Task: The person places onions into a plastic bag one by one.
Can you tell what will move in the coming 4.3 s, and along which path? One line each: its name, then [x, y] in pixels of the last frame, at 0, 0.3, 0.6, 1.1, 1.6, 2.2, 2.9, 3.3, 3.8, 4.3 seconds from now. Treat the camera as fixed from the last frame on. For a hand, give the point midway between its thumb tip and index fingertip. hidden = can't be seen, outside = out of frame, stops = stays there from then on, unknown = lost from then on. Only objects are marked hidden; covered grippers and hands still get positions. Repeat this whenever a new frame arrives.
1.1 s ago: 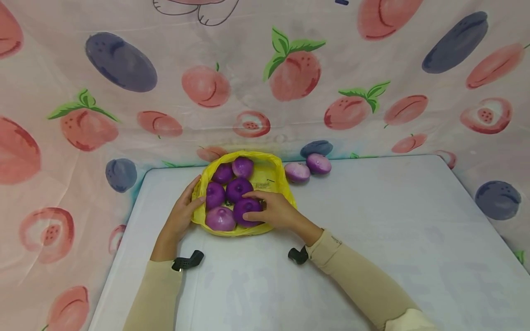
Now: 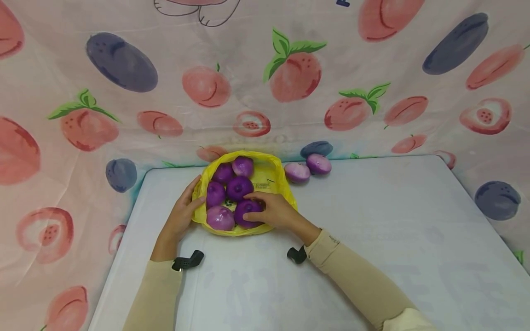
right hand: [245, 207] [248, 203] [252, 198] [266, 181] [288, 167] [312, 160] [318, 160] [320, 160] [323, 162] [325, 164]

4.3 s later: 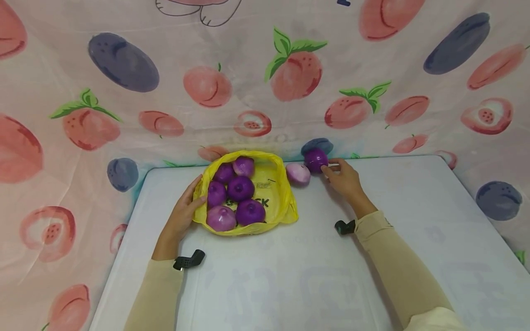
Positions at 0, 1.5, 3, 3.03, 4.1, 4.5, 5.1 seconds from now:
purple onion: [316, 161] [321, 165] [278, 177] [278, 177] [269, 191] [269, 191] [266, 186]
right hand: [326, 163] [325, 158] [279, 171] [278, 172] [265, 183] [266, 189] [269, 181]

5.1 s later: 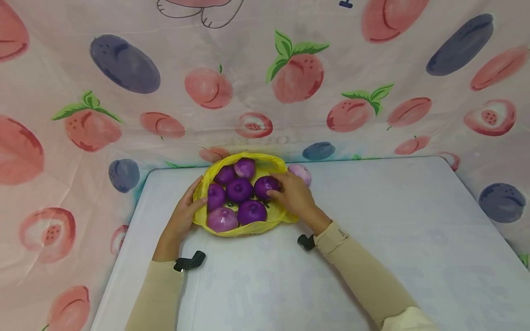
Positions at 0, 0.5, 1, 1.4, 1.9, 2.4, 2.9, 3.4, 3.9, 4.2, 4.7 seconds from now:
purple onion with pale underside: [300, 174] [300, 174] [300, 174] [299, 173] [300, 173] [302, 174] [311, 170] [311, 169] [310, 170] [309, 171] [308, 179]
right hand: [270, 183] [272, 183] [283, 173] [296, 169] [297, 173] [302, 172] [314, 165] [314, 169] [311, 169] [309, 169] [307, 176]

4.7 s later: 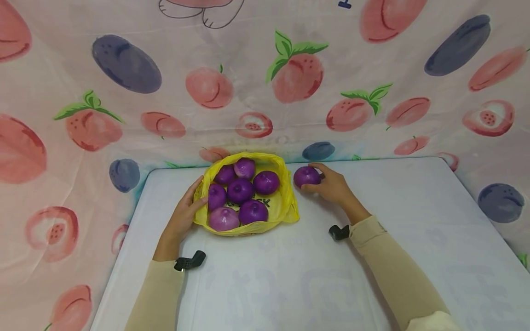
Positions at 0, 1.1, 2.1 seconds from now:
purple onion with pale underside: [307, 178] [282, 190] [271, 197]
right hand: [306, 176] [281, 189] [272, 196]

